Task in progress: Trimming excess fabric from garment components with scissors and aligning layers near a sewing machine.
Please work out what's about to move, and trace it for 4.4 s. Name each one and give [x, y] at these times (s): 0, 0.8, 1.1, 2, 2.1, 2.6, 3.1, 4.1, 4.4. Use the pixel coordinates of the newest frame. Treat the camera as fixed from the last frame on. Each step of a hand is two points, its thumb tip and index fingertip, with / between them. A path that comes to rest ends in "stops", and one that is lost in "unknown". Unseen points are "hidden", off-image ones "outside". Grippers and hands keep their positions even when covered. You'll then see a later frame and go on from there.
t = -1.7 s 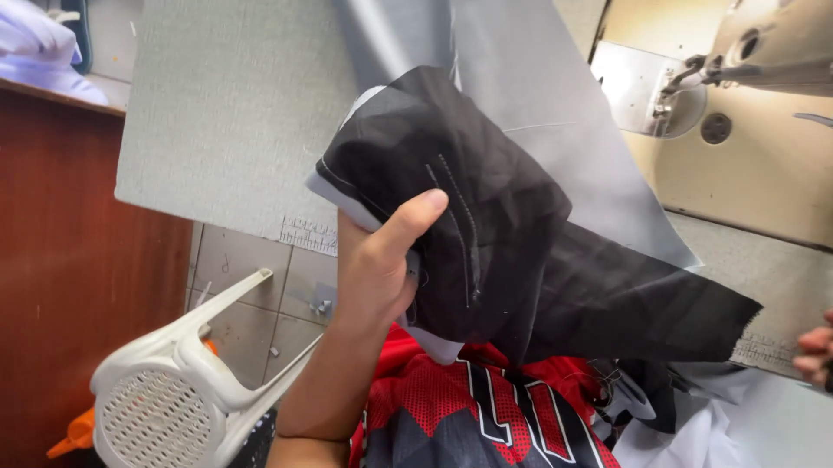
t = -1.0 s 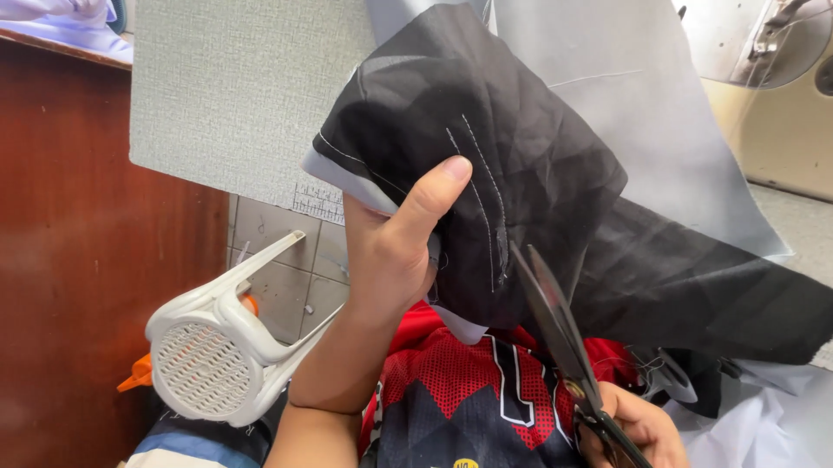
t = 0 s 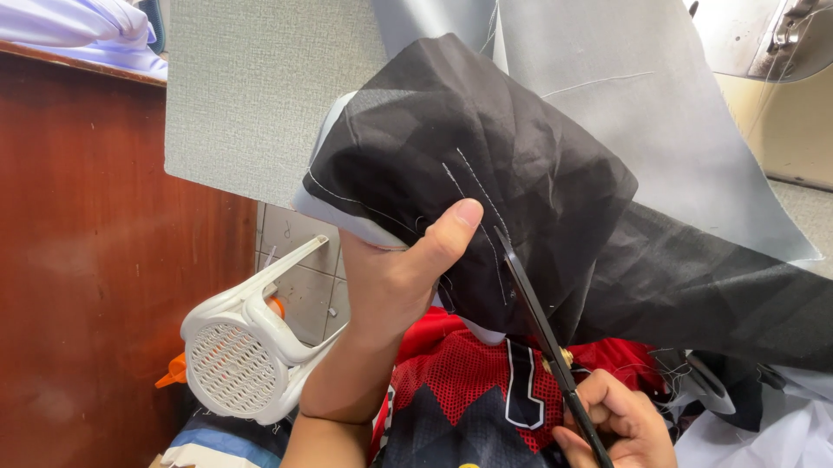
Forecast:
black and grey garment piece: [501, 202] [494, 203] [494, 206] [491, 212] [491, 213] [482, 215] [484, 221] [484, 215] [495, 209]
large black tailor's scissors: [557, 361] [557, 357] [552, 352] [549, 348] [547, 349] [546, 353] [546, 349] [593, 356] [590, 347]
left hand: [471, 202]/[444, 173] [461, 202]/[442, 168] [465, 208]/[442, 173] [462, 216]/[452, 175] [458, 215]/[445, 173] [446, 217]/[433, 171] [457, 226]/[448, 181] [453, 174]/[441, 149] [479, 175]/[468, 150]
right hand: [550, 424]/[581, 431] [554, 436]/[584, 425] [545, 422]/[576, 423] [535, 420]/[567, 417] [533, 418]/[567, 416] [539, 430]/[572, 416] [532, 420]/[564, 415] [583, 436]/[620, 425] [582, 440]/[616, 422]

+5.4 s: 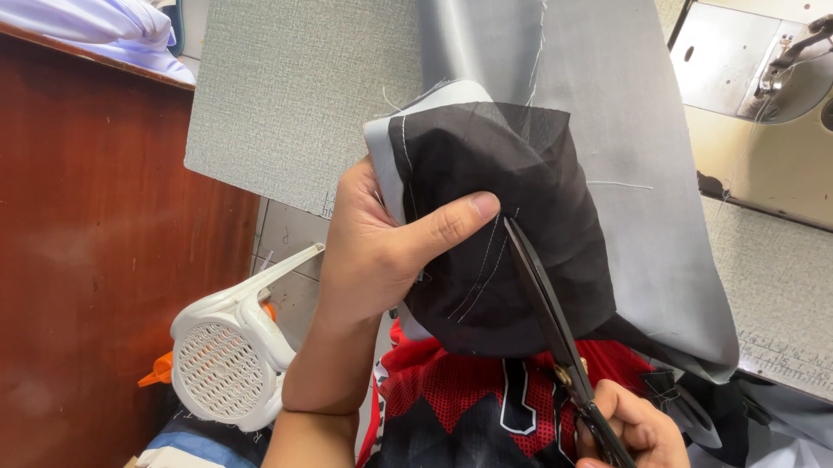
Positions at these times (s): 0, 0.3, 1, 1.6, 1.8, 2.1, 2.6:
left hand: [491, 200]/[485, 165] [488, 206]/[482, 158] [489, 223]/[483, 167] stops
right hand: [565, 465]/[599, 441] [577, 467]/[609, 442] [554, 464]/[588, 439] [552, 453]/[589, 446] [556, 459]/[595, 449] [560, 462]/[597, 450] [563, 463]/[599, 449]

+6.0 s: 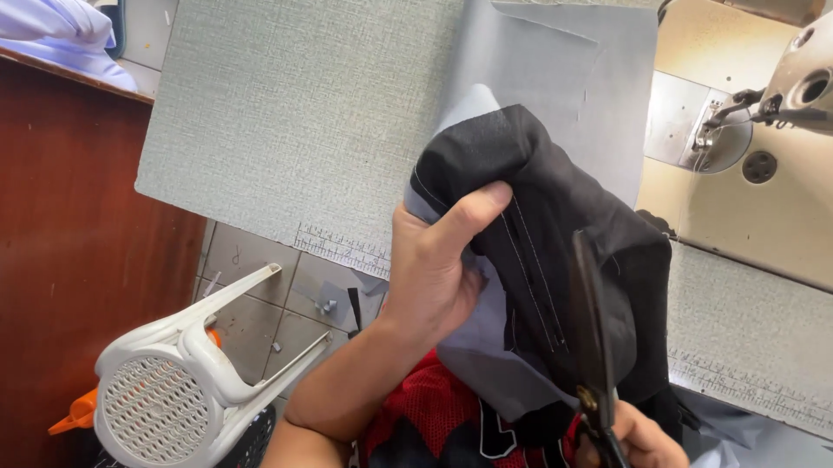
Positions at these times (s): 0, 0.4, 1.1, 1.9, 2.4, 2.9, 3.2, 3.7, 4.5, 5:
black and grey garment piece: [547, 241] [530, 260] [445, 218] [408, 196] [400, 197] [400, 197] [398, 196] [397, 197] [408, 200] [410, 202]
large black tailor's scissors: [595, 390] [581, 353] [543, 372] [558, 363] [559, 363] [556, 363] [557, 361] stops
left hand: [506, 191]/[506, 168] [484, 208]/[488, 186] [404, 198]/[398, 173] [423, 214]/[413, 187] [417, 212]/[410, 189] [420, 212]/[413, 193] [417, 212]/[410, 193] [418, 214]/[410, 197] [425, 217]/[417, 195] [429, 219]/[419, 194]
right hand: [610, 442]/[606, 455] [590, 456]/[611, 437] [554, 467]/[574, 443] [545, 450]/[571, 429] [542, 450]/[572, 429] [545, 454]/[569, 429] [548, 456]/[567, 429] [547, 455]/[568, 431] [546, 453]/[572, 428] [539, 442]/[566, 430]

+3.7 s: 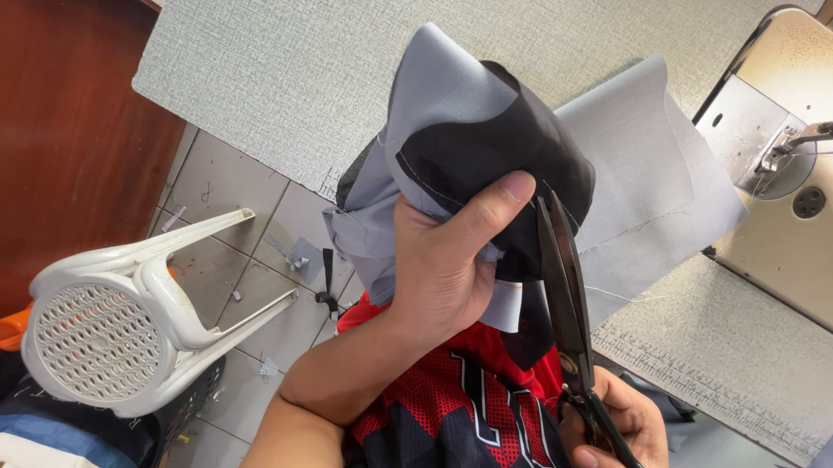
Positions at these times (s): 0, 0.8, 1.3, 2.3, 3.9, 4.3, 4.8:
black and grey garment piece: [501, 159] [513, 164] [511, 167] [511, 166] [558, 310] [581, 372] [704, 340]
large black tailor's scissors: [577, 354] [569, 354] [565, 351] [562, 355] outside stops
left hand: [523, 182]/[516, 162] [528, 188]/[524, 160] [531, 191]/[523, 161] [532, 191]/[524, 163] [574, 249]/[570, 233] [664, 350]/[647, 328] outside/[735, 373]
right hand: [573, 452]/[585, 429] [558, 447]/[583, 425] [549, 435]/[575, 426] [544, 430]/[572, 425] outside [599, 373]/[572, 358] [715, 389]/[670, 337]

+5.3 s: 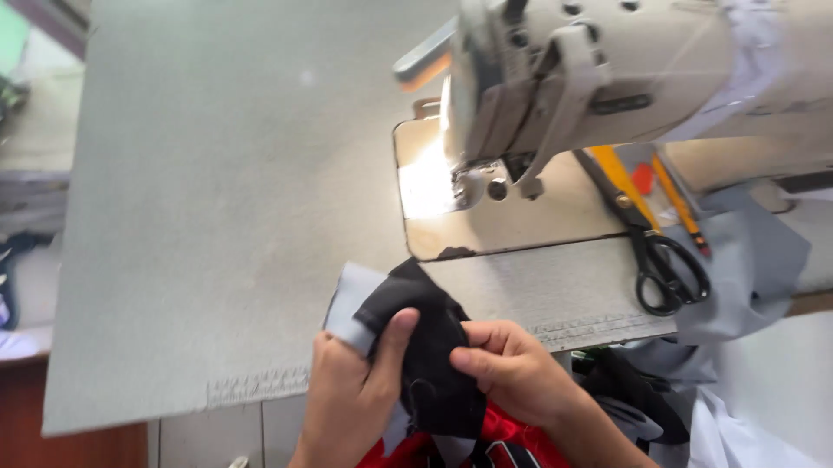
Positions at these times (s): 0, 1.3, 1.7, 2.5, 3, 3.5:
black and grey garment piece: [423, 344] [476, 362] [471, 339] [427, 315] [294, 424] outside
left hand: [410, 319]/[412, 331] [481, 318]/[480, 330] [463, 273]/[468, 288] [401, 239]/[398, 242] [217, 397]/[228, 386] unknown
right hand: [456, 357]/[436, 362] [507, 363]/[530, 346] [522, 373]/[526, 357] [482, 343]/[483, 330] [361, 412]/[359, 398] outside

